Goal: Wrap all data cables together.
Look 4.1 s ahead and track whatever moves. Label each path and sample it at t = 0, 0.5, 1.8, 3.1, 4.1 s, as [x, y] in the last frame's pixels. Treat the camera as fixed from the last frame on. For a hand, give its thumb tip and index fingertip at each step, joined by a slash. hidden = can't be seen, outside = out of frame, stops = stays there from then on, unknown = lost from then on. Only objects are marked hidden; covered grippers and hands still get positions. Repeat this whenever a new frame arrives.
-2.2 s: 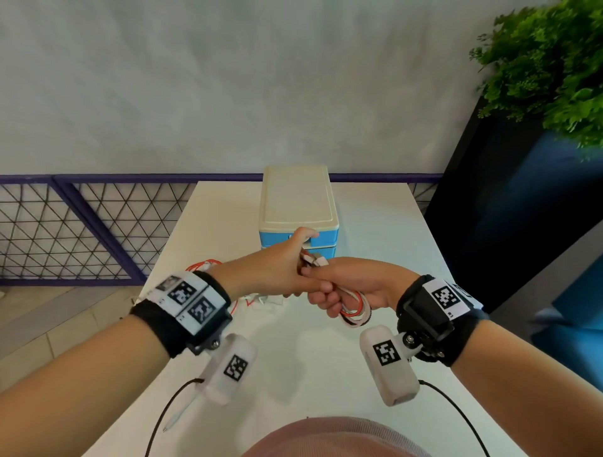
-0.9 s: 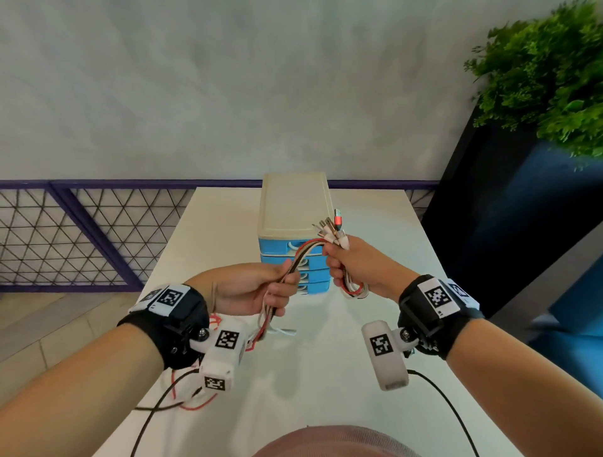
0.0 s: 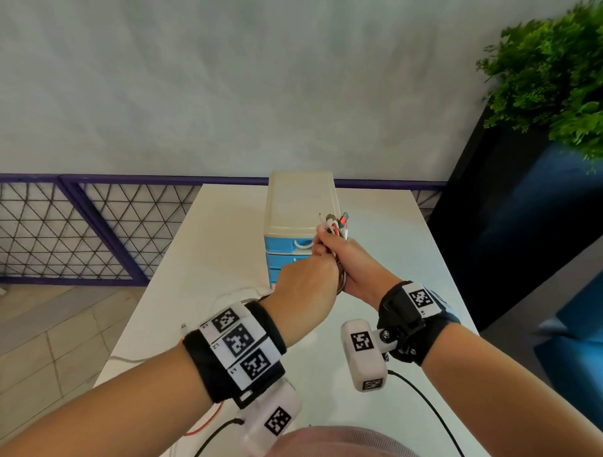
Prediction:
bundle of red, white and black data cables: [337, 259] [341, 245] [343, 279] [356, 266] [339, 265]
left hand: [325, 275]/[324, 271] [355, 288]/[344, 305] [318, 261]/[324, 257] [301, 271]/[300, 289] [344, 290]/[332, 321]
right hand: [316, 227]/[319, 244] [346, 199]/[341, 219] [320, 246]/[305, 266] [329, 257]/[325, 263] [325, 239]/[327, 251]

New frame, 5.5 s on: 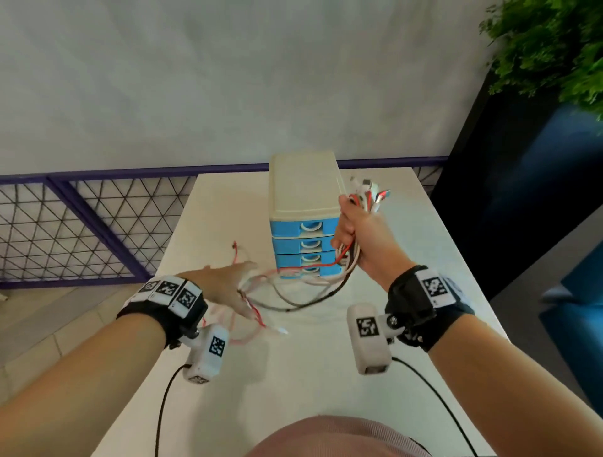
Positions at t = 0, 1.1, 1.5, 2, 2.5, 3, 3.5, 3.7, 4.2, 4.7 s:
bundle of red, white and black data cables: [352, 234] [342, 256] [332, 273] [336, 279] [349, 254] [331, 266] [329, 264] [329, 252] [351, 225] [396, 184]
left hand: [257, 317]/[255, 272] [304, 270]/[287, 283] [317, 254]/[306, 260] [316, 259]/[303, 259] [293, 251]/[289, 269] [322, 256]/[319, 277] [330, 263]/[327, 268] [329, 266]/[322, 284] [319, 301]/[311, 311] [238, 331]/[241, 323]
right hand: [340, 198]/[349, 213] [322, 230]/[325, 245] [310, 244]/[295, 260] [305, 272]/[306, 268] [326, 238]/[331, 243] [315, 236]/[300, 257] [297, 251]/[295, 255] [308, 238]/[313, 247] [343, 189]/[353, 204] [392, 154]/[400, 162]

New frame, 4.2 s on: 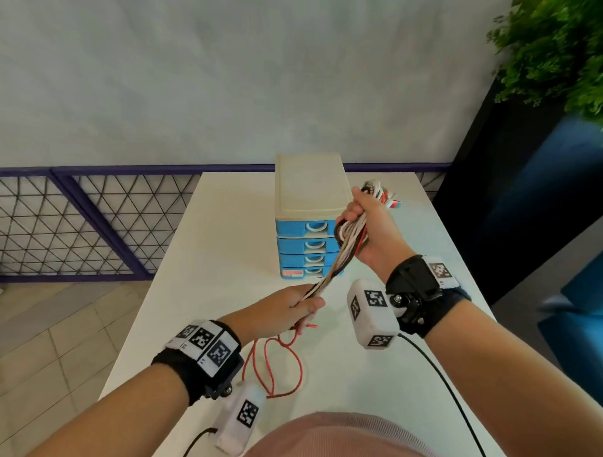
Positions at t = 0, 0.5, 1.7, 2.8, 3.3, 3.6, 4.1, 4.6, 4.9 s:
bundle of red, white and black data cables: [358, 226] [403, 187] [364, 228] [334, 271] [350, 257] [337, 266] [330, 264] [371, 233] [357, 257]
left hand: [324, 301]/[316, 311] [240, 330]/[243, 322] [329, 277]/[325, 292] [312, 243]/[312, 245] [285, 245]/[299, 256] [301, 232]/[305, 227] [338, 259]/[334, 262] [316, 299]/[308, 322] [303, 262]/[306, 274]
right hand: [351, 190]/[360, 204] [401, 156]/[409, 164] [362, 194]/[367, 205] [310, 255]/[298, 255] [332, 238]/[334, 245] [320, 246]/[321, 250] [323, 219]/[301, 240] [363, 211]/[361, 217] [337, 241]/[335, 240]

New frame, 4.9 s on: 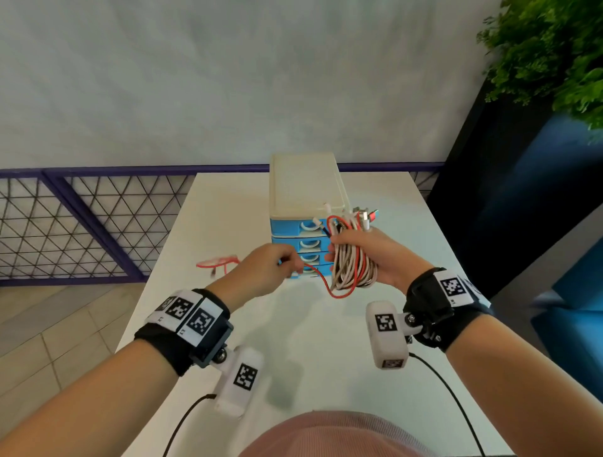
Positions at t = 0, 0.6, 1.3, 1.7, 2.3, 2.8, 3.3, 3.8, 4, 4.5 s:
bundle of red, white and black data cables: [351, 254] [355, 262] [335, 260] [373, 232] [349, 236] [347, 251] [336, 268] [341, 269] [336, 271] [343, 252]
left hand: [298, 260]/[301, 272] [292, 243]/[285, 262] [334, 256]/[331, 267] [256, 304]/[258, 318] [309, 264]/[310, 280] [296, 291]/[306, 297] [314, 250]/[310, 254] [304, 250]/[313, 251] [329, 259]/[331, 264] [326, 258]/[320, 278]
right hand: [331, 239]/[329, 239] [337, 257]/[338, 258] [311, 243]/[313, 244] [363, 220]/[366, 222] [337, 224]/[336, 224] [328, 236]/[325, 238] [314, 261]/[311, 260] [321, 232]/[318, 248] [320, 227]/[301, 243] [329, 240]/[329, 240]

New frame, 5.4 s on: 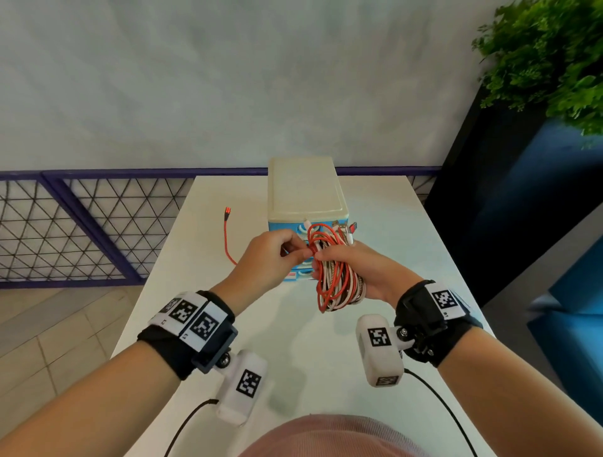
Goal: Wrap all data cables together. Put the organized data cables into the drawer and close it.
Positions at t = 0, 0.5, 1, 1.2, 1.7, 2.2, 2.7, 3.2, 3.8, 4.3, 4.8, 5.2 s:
bundle of red, white and black data cables: [335, 269] [334, 267] [336, 255] [368, 234] [328, 267] [330, 298] [329, 298] [315, 279] [303, 278] [303, 255] [305, 243] [333, 221]
blue plastic drawer with white handle: [306, 226] [306, 226] [306, 226] [306, 226] [306, 226] [306, 226] [306, 226] [306, 226] [306, 226] [306, 226] [307, 227] [312, 251]
left hand: [310, 248]/[307, 254] [320, 256]/[319, 265] [323, 253]/[316, 265] [309, 273]/[313, 290] [312, 254]/[297, 237] [301, 286]/[327, 245] [312, 284]/[319, 262] [301, 285]/[309, 265] [291, 295]/[294, 287] [310, 270]/[311, 256] [275, 213]/[284, 214] [291, 258]/[289, 218]
right hand: [314, 257]/[310, 259] [319, 231]/[311, 238] [321, 239]/[322, 234] [357, 217]/[358, 220] [307, 257]/[301, 259] [301, 289]/[302, 287] [294, 297]/[298, 302] [312, 304]/[320, 274] [315, 308]/[313, 255] [315, 262]/[308, 244] [324, 259]/[320, 247] [345, 243]/[342, 239]

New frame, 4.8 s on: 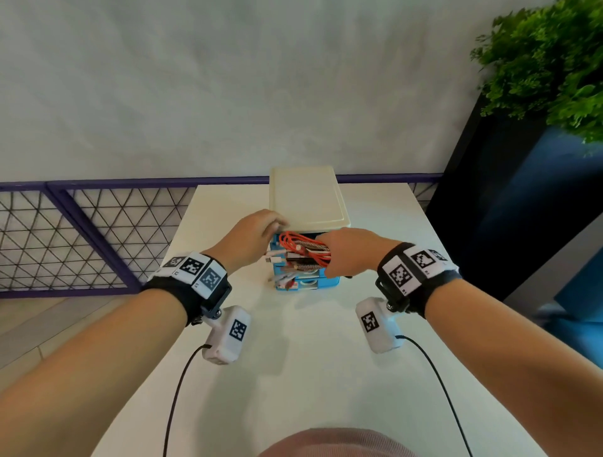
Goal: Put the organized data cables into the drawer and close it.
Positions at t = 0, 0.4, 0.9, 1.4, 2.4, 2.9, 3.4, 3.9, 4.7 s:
bundle of red, white and black data cables: [306, 254] [334, 232] [319, 244] [297, 265] [305, 253] [308, 253] [312, 247] [312, 246] hidden
blue plastic drawer with white handle: [308, 238] [314, 262] [317, 280] [302, 286] [307, 285] [307, 285] [311, 286] [309, 277] [305, 242]
left hand: [277, 224]/[286, 224] [293, 269]/[290, 228] [299, 294]/[296, 229] [295, 291]/[295, 224] [289, 255]/[289, 230] [292, 262]/[290, 230] [297, 312]/[293, 227] [297, 298]/[296, 232] [282, 232]/[287, 227]
right hand: [326, 270]/[322, 258] [347, 254]/[344, 251] [338, 253]/[343, 248] [321, 283]/[332, 264] [298, 276]/[321, 237] [310, 272]/[303, 240] [304, 277]/[296, 257] [306, 275]/[295, 262] [327, 229]/[312, 224]

